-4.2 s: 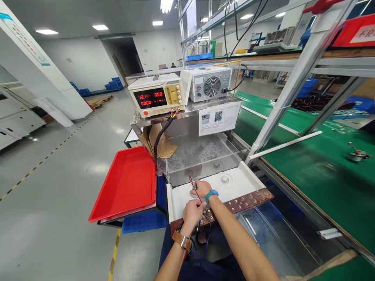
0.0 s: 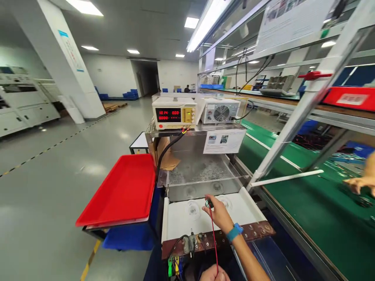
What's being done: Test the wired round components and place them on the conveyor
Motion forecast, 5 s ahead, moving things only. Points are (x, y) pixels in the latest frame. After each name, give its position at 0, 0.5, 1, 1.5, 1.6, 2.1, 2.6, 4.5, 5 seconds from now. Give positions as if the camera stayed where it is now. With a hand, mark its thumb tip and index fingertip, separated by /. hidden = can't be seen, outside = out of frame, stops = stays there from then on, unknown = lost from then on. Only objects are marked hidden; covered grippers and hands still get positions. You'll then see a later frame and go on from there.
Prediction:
round component with red-black wire: (209, 203) (193, 205) (191, 209) (191, 207) (192, 208) (194, 208) (194, 207) (352, 235) (369, 225)
right hand: (204, 207)/(204, 197) (195, 210)/(189, 201) (197, 214)/(187, 208) (192, 211)/(188, 207) (193, 211)/(189, 207) (192, 212)/(191, 207) (192, 212)/(191, 207) (354, 233)/(369, 235) outside

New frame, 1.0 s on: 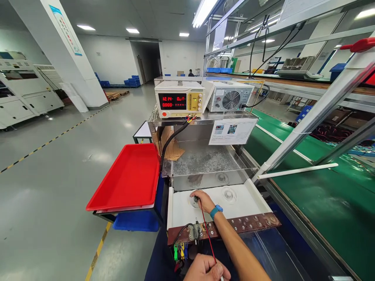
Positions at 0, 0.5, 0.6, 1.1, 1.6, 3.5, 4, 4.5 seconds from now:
round component with red-black wire: (196, 199) (195, 197) (197, 198) (198, 198) (198, 197) (363, 231) outside outside
left hand: (222, 263)/(230, 280) (210, 224)/(213, 232) (211, 216)/(210, 224) (206, 214)/(205, 219) (204, 214)/(204, 220) unknown
right hand: (201, 204)/(191, 197) (196, 201)/(192, 196) (197, 201)/(193, 196) (196, 201)/(195, 196) (196, 201)/(196, 196) (368, 230)/outside outside outside

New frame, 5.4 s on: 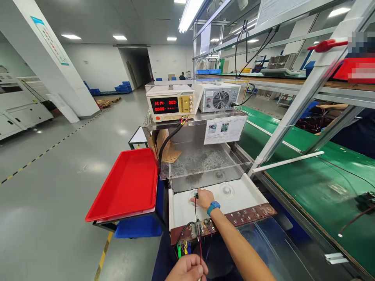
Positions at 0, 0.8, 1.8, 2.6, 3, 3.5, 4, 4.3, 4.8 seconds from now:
round component with red-black wire: (196, 196) (198, 195) (198, 196) (198, 195) (198, 195) (202, 191) (224, 189) (230, 198) (199, 194)
left hand: (205, 264)/(206, 271) (207, 210)/(205, 214) (207, 212)/(202, 218) (208, 212)/(203, 218) (207, 212)/(202, 218) (200, 203)/(200, 209) (205, 203)/(201, 206) (207, 204)/(202, 211) (197, 204)/(194, 212)
right hand: (191, 199)/(199, 194) (194, 199)/(197, 194) (194, 199)/(198, 194) (195, 200)/(197, 194) (195, 200)/(197, 194) (198, 192)/(201, 191) (218, 188)/(221, 187) (222, 198)/(225, 196) (195, 198)/(197, 193)

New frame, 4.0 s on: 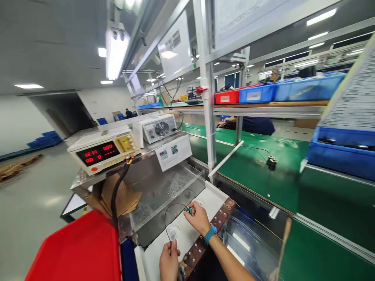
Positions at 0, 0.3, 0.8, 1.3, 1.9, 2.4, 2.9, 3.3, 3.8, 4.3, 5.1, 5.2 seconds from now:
round component with red-black wire: (190, 210) (197, 216) (171, 231) (171, 233) (173, 232) (173, 234) (171, 228) (244, 171) (277, 161) (277, 161) hidden hidden
round component with red-black wire: hidden hidden hidden hidden hidden hidden hidden (373, 220) (373, 220) (342, 207) (167, 236) (168, 235)
left hand: (176, 238)/(178, 244) (177, 239)/(178, 249) (169, 245)/(170, 259) (174, 245)/(174, 262) (183, 244)/(182, 259) (182, 248)/(181, 260) (180, 240)/(179, 254) (189, 190)/(187, 187) unknown
right hand: (186, 212)/(189, 209) (193, 220)/(195, 216) (170, 238)/(172, 230) (171, 240)/(173, 231) (172, 240)/(174, 231) (173, 240)/(172, 233) (172, 233)/(173, 225) (240, 172)/(244, 172) (295, 175)/(295, 172) (330, 204)/(333, 195) (168, 242)/(171, 231) (167, 244)/(173, 229)

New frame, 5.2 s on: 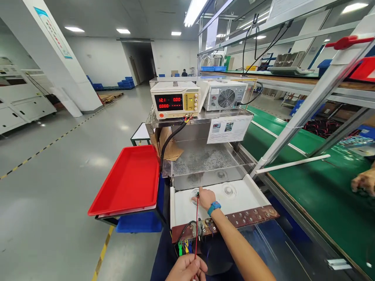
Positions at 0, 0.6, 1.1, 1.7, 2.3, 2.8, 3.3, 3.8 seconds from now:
left hand: (200, 258)/(205, 272) (202, 210)/(202, 212) (207, 211)/(208, 213) (207, 212)/(208, 213) (206, 204)/(208, 208) (209, 207)/(207, 208) (208, 211)/(207, 214) (209, 212)/(208, 214)

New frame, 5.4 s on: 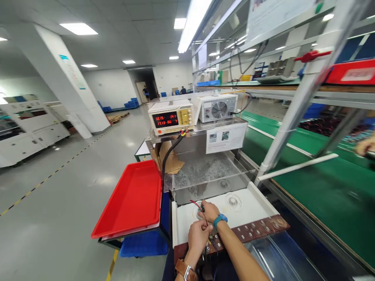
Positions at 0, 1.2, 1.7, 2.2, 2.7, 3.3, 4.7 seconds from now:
round component with red-black wire: (202, 208) outside hidden hidden hidden hidden hidden
round component with red-black wire: hidden hidden outside (267, 260) (195, 207) (198, 208) (202, 207)
right hand: (200, 212)/(201, 206) outside unknown

